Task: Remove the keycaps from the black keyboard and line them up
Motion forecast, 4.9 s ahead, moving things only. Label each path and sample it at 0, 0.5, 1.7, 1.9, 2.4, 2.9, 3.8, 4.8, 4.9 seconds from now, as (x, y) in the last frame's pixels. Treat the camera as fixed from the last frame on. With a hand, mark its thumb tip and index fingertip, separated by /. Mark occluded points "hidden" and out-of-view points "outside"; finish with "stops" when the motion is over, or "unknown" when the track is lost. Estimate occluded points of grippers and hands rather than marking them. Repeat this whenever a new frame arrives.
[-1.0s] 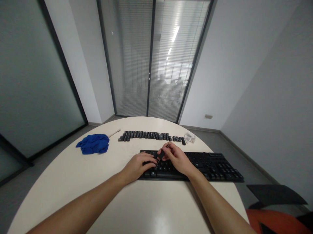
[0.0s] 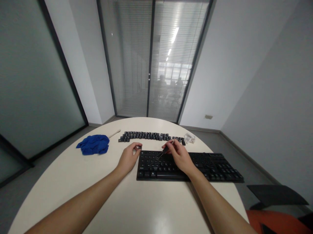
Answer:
wire keycap puller with black handle: (166, 150) (166, 150) (166, 151) (168, 150) (166, 153) (164, 153) stops
black keycap: (140, 148) (134, 149) (133, 139) stops
left hand: (140, 149)/(142, 146) (134, 150)/(137, 148) (132, 140)/(135, 139) (142, 144)/(142, 140) (158, 168)/(155, 155) (153, 167)/(152, 157) (152, 169)/(154, 156) stops
right hand: (168, 143)/(166, 146) (167, 144)/(166, 148) (168, 144)/(166, 148) (170, 142)/(167, 147) (166, 146)/(164, 149) (163, 149)/(161, 153) (162, 148)/(159, 154) (159, 155)/(160, 156) (159, 155)/(159, 155)

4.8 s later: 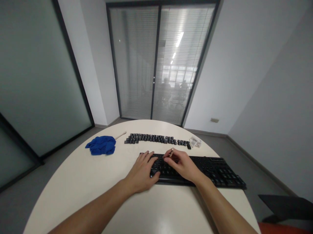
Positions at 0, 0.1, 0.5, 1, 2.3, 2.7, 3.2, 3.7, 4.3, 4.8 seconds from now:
black keycap: hidden hidden hidden hidden hidden hidden hidden (162, 164) (158, 162) (156, 160)
left hand: (157, 173)/(159, 158) (157, 173)/(158, 158) (157, 173)/(159, 159) (158, 173)/(161, 160) (159, 172)/(163, 163) (159, 172)/(163, 163) (158, 172)/(163, 162) (159, 171)/(162, 162) (157, 164)/(157, 162) (156, 164)/(156, 158)

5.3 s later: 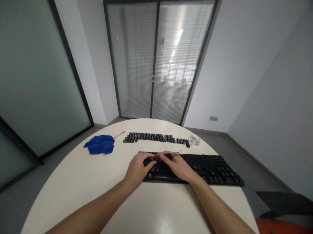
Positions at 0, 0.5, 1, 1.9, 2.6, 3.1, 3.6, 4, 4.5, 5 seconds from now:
wire keycap puller with black handle: (168, 155) (168, 155) (168, 153) (172, 151) (172, 150) (172, 150) (172, 152) (169, 155) (167, 155) (166, 157)
black keyboard: (188, 168) (188, 168) (188, 168) (188, 168) (188, 168) (188, 168) (186, 169) (184, 169) (179, 167) (179, 167)
black keycap: (156, 159) (158, 160) (159, 162) (136, 144) (139, 140) stops
left hand: (154, 161)/(155, 158) (155, 162)/(158, 159) (158, 166)/(160, 165) (136, 146)/(135, 144) (140, 141)/(142, 141) (139, 141)/(141, 141) (154, 154)/(154, 149) (156, 167)/(157, 158) (152, 166)/(153, 156) (152, 166)/(153, 156)
right hand: (160, 155)/(157, 157) (160, 155)/(157, 156) (160, 155)/(160, 155) (171, 146)/(168, 151) (172, 145)/(169, 154) (171, 146)/(168, 155) (172, 145)/(167, 153) (168, 148)/(166, 152) (163, 150)/(163, 154) (165, 149)/(164, 155)

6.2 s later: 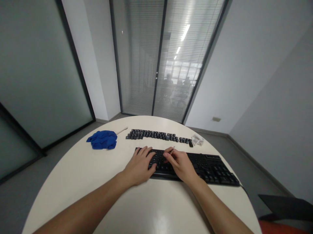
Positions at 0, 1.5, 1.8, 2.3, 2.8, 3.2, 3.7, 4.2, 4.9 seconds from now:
left hand: (155, 164)/(156, 154) (155, 164)/(156, 153) (155, 164)/(156, 154) (155, 164)/(157, 154) (155, 164)/(156, 154) (155, 164)/(157, 154) (157, 164)/(161, 161) stops
right hand: (164, 153)/(165, 159) (160, 156)/(161, 160) (165, 152)/(165, 158) (160, 157)/(161, 160) (163, 154)/(162, 158) (164, 153)/(163, 155) (170, 148)/(168, 152) (171, 146)/(170, 150) (173, 145)/(170, 149)

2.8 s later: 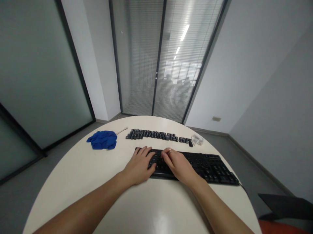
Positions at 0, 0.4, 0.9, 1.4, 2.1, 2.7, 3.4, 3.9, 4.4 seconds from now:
black keycap: hidden hidden (160, 160) (158, 162) (160, 162) (154, 153) (149, 157) (145, 151) (144, 142)
left hand: (155, 164)/(156, 154) (155, 164)/(157, 154) (157, 164)/(161, 161) (157, 164)/(161, 160) (159, 162)/(162, 161) (153, 153)/(155, 153) (150, 159)/(154, 157) (145, 154)/(148, 150) (143, 145)/(146, 140)
right hand: (163, 154)/(161, 158) (163, 153)/(163, 155) (169, 148)/(168, 152) (171, 146)/(170, 150) stops

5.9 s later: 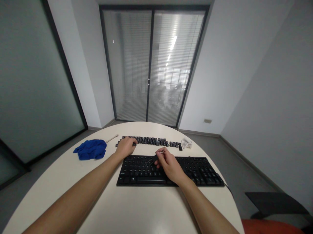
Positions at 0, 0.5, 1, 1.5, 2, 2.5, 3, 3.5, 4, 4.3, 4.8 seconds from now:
left hand: (134, 146)/(137, 144) (143, 151)/(144, 147) (146, 167)/(150, 162) (146, 168)/(150, 161) (146, 167)/(150, 161) (146, 168)/(150, 161) (146, 168)/(150, 161) (146, 167)/(150, 161) (149, 169)/(153, 163) stops
right hand: (158, 153)/(157, 155) (162, 149)/(160, 154) (158, 153)/(158, 157) (156, 155)/(157, 159) (156, 155)/(157, 160) (155, 155)/(157, 160) (154, 156)/(155, 161) (155, 156)/(154, 161) (158, 152)/(157, 157) stops

